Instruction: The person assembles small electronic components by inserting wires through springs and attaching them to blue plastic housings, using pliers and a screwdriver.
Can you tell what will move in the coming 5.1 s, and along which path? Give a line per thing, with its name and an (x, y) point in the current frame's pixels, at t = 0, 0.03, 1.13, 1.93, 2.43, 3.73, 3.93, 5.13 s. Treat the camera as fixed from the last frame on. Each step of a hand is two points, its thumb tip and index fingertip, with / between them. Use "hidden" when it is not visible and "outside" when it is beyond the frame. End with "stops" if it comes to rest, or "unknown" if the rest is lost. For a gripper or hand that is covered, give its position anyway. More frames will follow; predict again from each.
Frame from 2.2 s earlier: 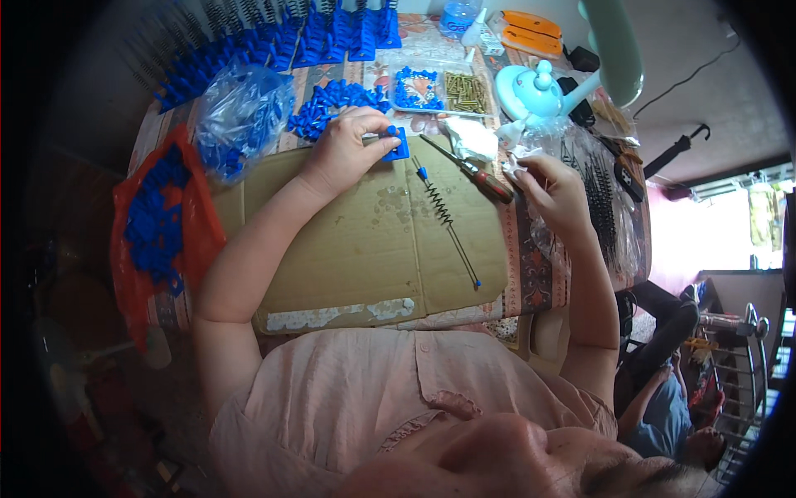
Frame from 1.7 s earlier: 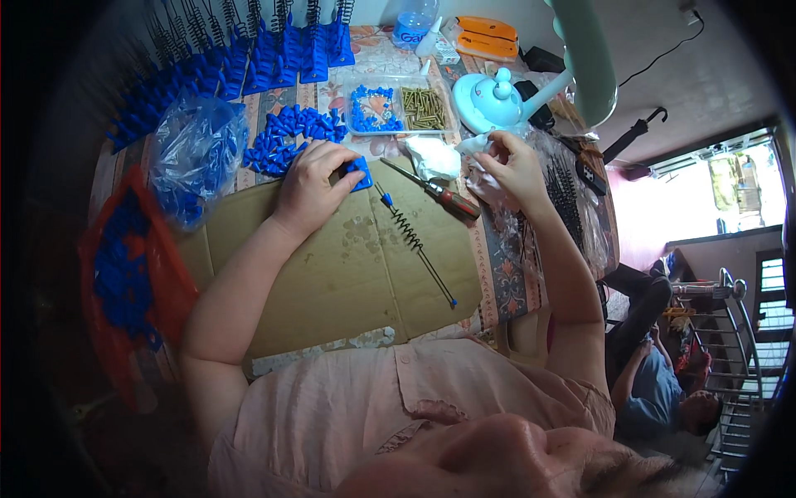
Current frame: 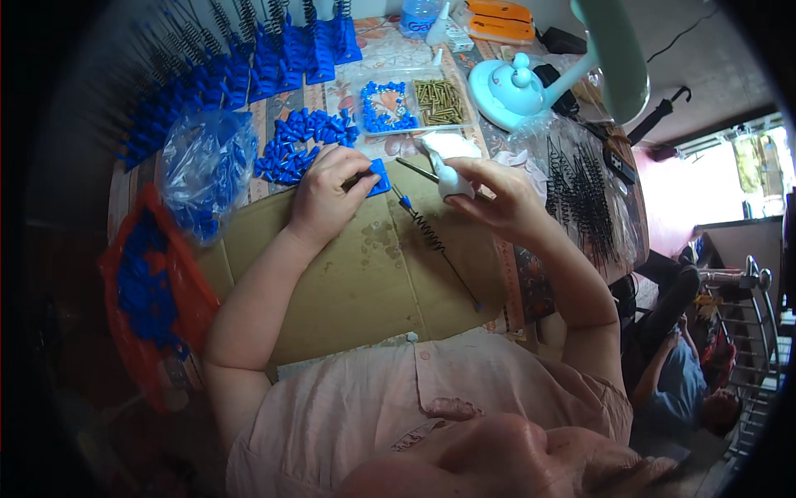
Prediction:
blue plastic housing with square base: (376, 177) (376, 176) (377, 176) (377, 177) (373, 167) (394, 176) (397, 179) (399, 182)
left hand: (372, 178)/(366, 171) (372, 178)/(367, 171) (374, 190)/(368, 167) (374, 194)/(369, 165) (370, 181)/(362, 157) (387, 182)/(391, 161) (389, 185)/(393, 167) (396, 189)/(396, 177)

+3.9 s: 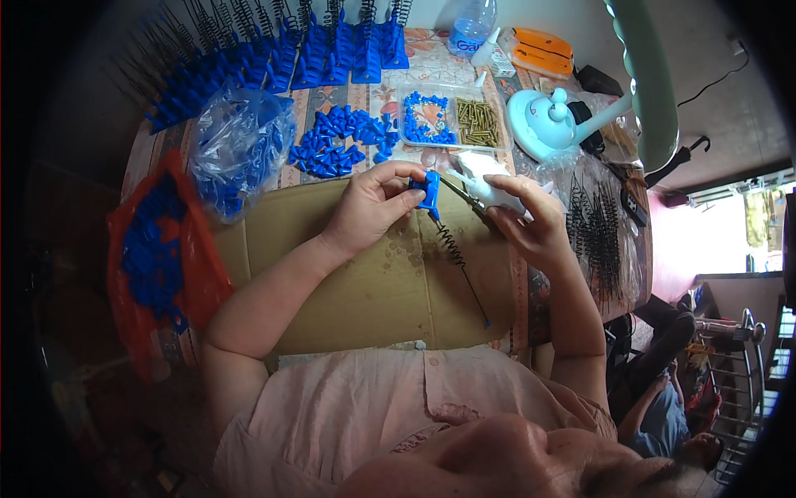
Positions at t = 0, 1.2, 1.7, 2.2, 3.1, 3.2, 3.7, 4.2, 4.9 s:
blue plastic housing with square base: (428, 190) (430, 193) (431, 196) (431, 195) (432, 195) (432, 195) (432, 195) (423, 184) (409, 175)
small white glue bottle: (495, 194) (485, 201) (484, 201) (485, 201) (486, 200) (486, 200) (489, 200) (506, 190) (553, 185)
left hand: (420, 195)/(426, 178) (425, 200)/(428, 189) (424, 200)/(430, 190) (424, 200)/(429, 190) (425, 200)/(429, 189) (424, 199)/(429, 188) (424, 199)/(429, 189) (417, 188)/(418, 177) (404, 182)/(401, 170)
right hand: (490, 216)/(490, 180) (495, 220)/(487, 189) (497, 215)/(486, 190) (495, 216)/(490, 189) (496, 214)/(490, 188) (495, 215)/(488, 189) (498, 213)/(491, 186) (510, 195)/(503, 165) (547, 198)/(555, 176)

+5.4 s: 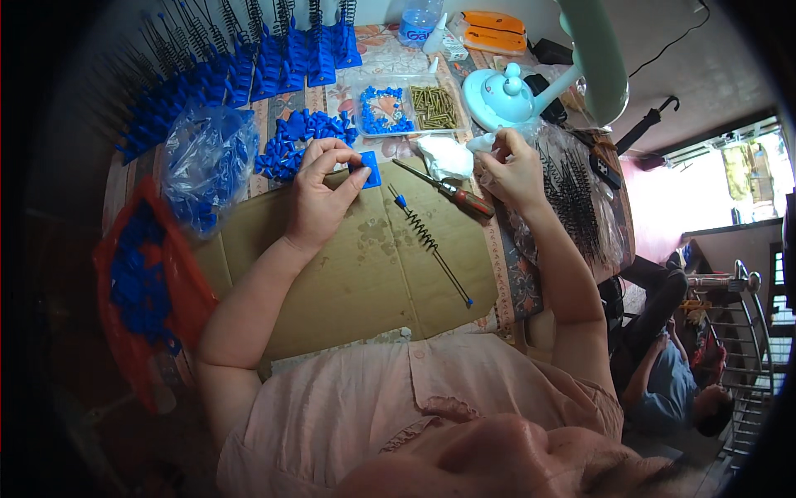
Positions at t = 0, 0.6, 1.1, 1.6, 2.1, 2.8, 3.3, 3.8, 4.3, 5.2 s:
blue plastic housing with square base: (368, 169) (371, 173) (374, 177) (378, 185) stops
black spring wire with blue ends: (422, 232) (422, 232) (428, 238) (448, 223) (427, 157) (413, 156) (402, 146) (395, 148) (397, 150) (402, 144)
left hand: (364, 173)/(357, 163) (366, 176)/(359, 166) (370, 178)/(361, 170) (374, 184)/(369, 175) stops
right hand: (481, 155)/(492, 137) (481, 176)/(483, 156) (426, 220)/(416, 212) (438, 204)/(424, 193) (406, 174)/(403, 165) (399, 174)/(393, 164) (394, 169)/(392, 162) stops

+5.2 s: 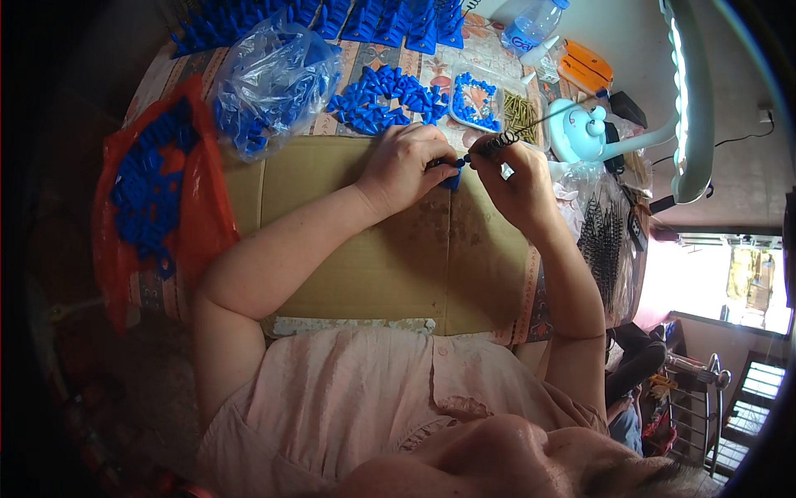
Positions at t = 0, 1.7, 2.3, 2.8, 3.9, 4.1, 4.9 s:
blue plastic housing with square base: (453, 176) (454, 176) (454, 175) (453, 177) (451, 177) (453, 177) (394, 48)
black spring wire with blue ends: (500, 142) hidden (509, 151) (498, 146) (493, 142) (492, 141) (414, 3)
left hand: (450, 171)/(448, 161) (451, 174)/(450, 162) (452, 172)/(448, 162) (450, 173)/(447, 162) (449, 171)/(446, 160) (449, 170)/(448, 161) (395, 44)/(388, 37)

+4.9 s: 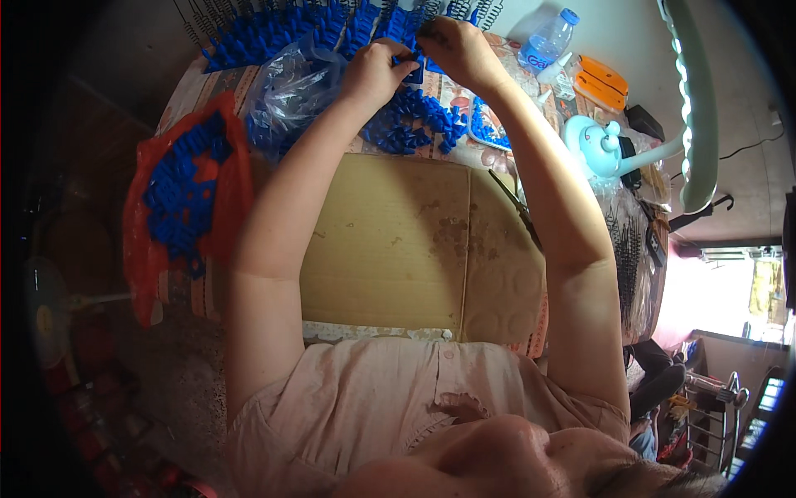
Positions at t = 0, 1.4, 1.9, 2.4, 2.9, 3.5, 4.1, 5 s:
blue plastic housing with square base: (414, 71) (412, 75) (411, 76) (422, 68) (471, 196) (464, 199) stops
black spring wire with blue ends: (430, 27) (423, 34) (422, 34) (443, 25) (529, 154) (506, 163) (507, 159) (489, 156)
left hand: (415, 67)/(409, 60) (407, 75)/(398, 66) (408, 72)/(399, 65) (421, 62)/(413, 52) (474, 189)/(475, 178) (463, 192)/(463, 182) (464, 193)/(463, 183) (467, 182)/(469, 174)
right hand: (419, 39)/(417, 34) (411, 45)/(416, 44) (411, 45)/(417, 42) (432, 32)/(440, 31) (500, 175)/(500, 165) (484, 182)/(485, 176) (486, 181)/(489, 175) (480, 188)/(483, 175)

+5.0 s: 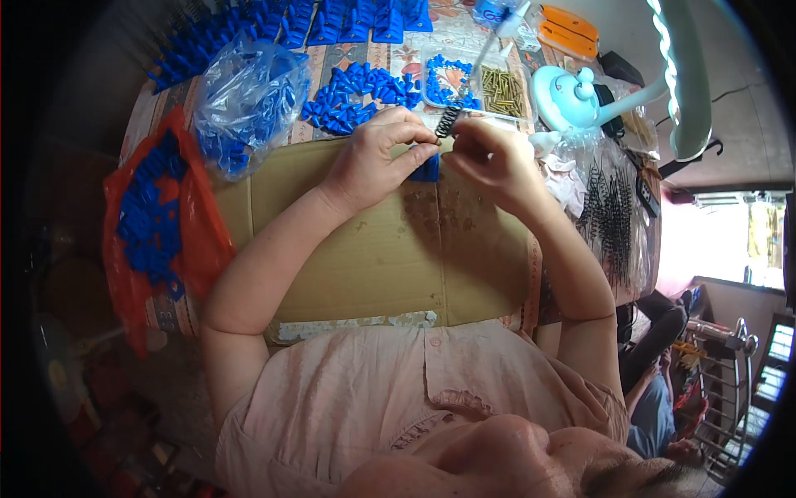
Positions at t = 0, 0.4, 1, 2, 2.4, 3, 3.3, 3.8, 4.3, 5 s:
blue plastic housing with square base: (425, 167) (443, 160) (483, 137) (483, 138) (483, 138) (489, 140) (492, 120) (490, 123) (488, 123) (488, 139)
black spring wire with blue ends: (449, 118) (405, 69) (464, 42) (460, 45) (461, 45) (440, 50) (430, 59) (417, 77) (427, 66) (461, 48)
left hand: (428, 150)/(430, 141) (430, 124)/(433, 125) (477, 97)/(480, 96) (476, 100)/(479, 99) (478, 99)/(479, 100) (475, 107)/(479, 106) (477, 111)/(485, 104) (473, 116)/(483, 110) (475, 119)/(483, 110) (484, 106)/(480, 105)
right hand: (444, 155)/(446, 139) (434, 149)/(440, 138) (477, 125)/(483, 115) (478, 123)/(483, 117) (478, 124)/(483, 117) (479, 125)/(492, 121) (489, 127)/(503, 124) (501, 137)/(508, 138) (490, 132)/(506, 136) (480, 126)/(496, 123)

